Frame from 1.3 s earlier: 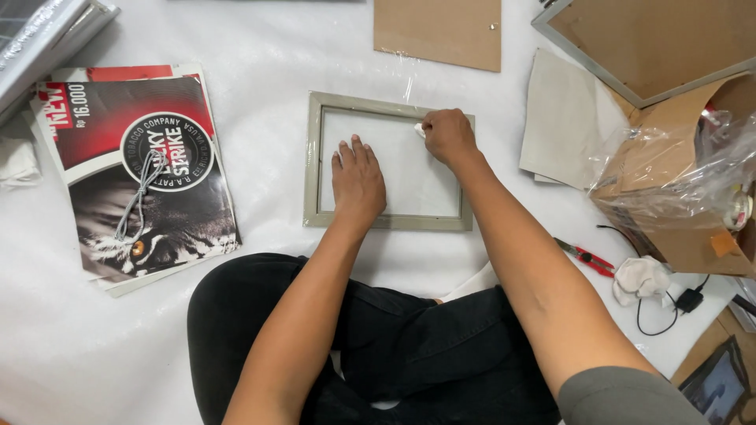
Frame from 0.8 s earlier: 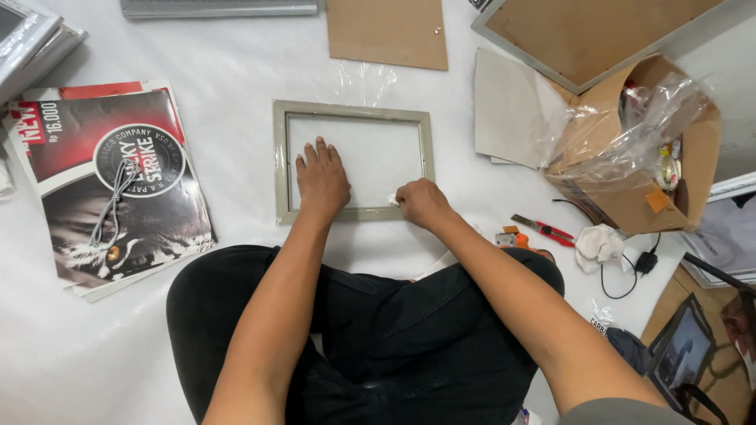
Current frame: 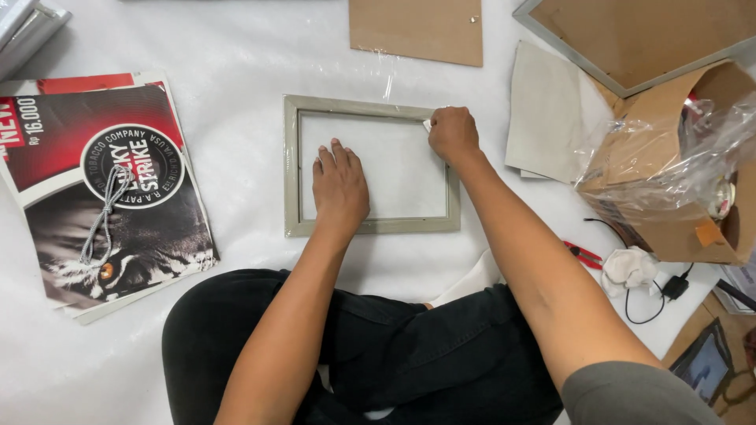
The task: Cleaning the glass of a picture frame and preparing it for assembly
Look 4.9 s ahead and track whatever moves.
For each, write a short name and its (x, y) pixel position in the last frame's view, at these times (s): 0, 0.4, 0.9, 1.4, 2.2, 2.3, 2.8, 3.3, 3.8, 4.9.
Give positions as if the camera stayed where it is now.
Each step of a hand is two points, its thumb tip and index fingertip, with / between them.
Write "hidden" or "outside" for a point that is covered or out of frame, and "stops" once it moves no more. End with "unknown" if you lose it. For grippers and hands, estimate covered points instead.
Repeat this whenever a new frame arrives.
small white tissue wad: (428, 124) (420, 148) (416, 210) (403, 220) (381, 234) (381, 234) (381, 234) (399, 241) hidden (402, 251)
left hand: (353, 191)/(345, 152) (349, 187)/(342, 149) (359, 211)/(360, 174) (371, 248)/(360, 223) (348, 287)/(341, 279) (347, 291)/(342, 279) (358, 234)/(361, 211) (371, 246)/(371, 241) (373, 188)/(370, 190) (379, 250)/(371, 256)
right hand: (440, 126)/(435, 128) (430, 153)/(425, 155) (422, 219)/(420, 209) (418, 234)/(398, 200) (410, 262)/(398, 241) (427, 249)/(414, 223) (432, 211)/(421, 203) (423, 193)/(413, 178) (433, 183)/(428, 176) (414, 179)/(410, 175)

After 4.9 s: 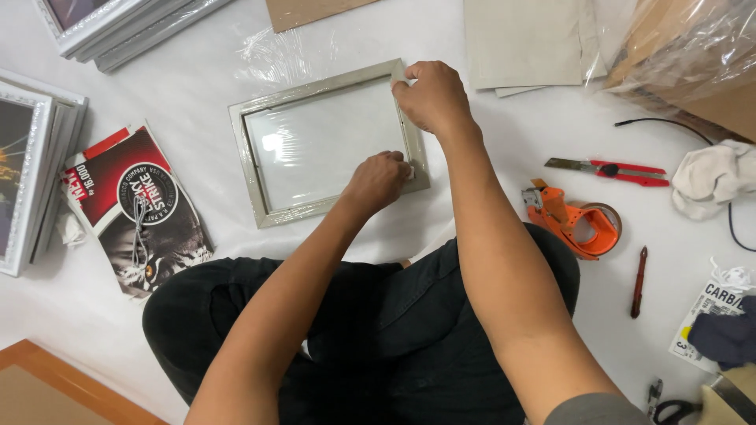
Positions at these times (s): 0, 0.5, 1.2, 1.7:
left hand: (406, 173)/(401, 180) (367, 178)/(366, 180) (276, 194)/(273, 194) (247, 185)/(248, 185)
right hand: (399, 86)/(409, 80) (393, 91)/(406, 82) (382, 99)/(393, 89) (355, 175)/(358, 162)

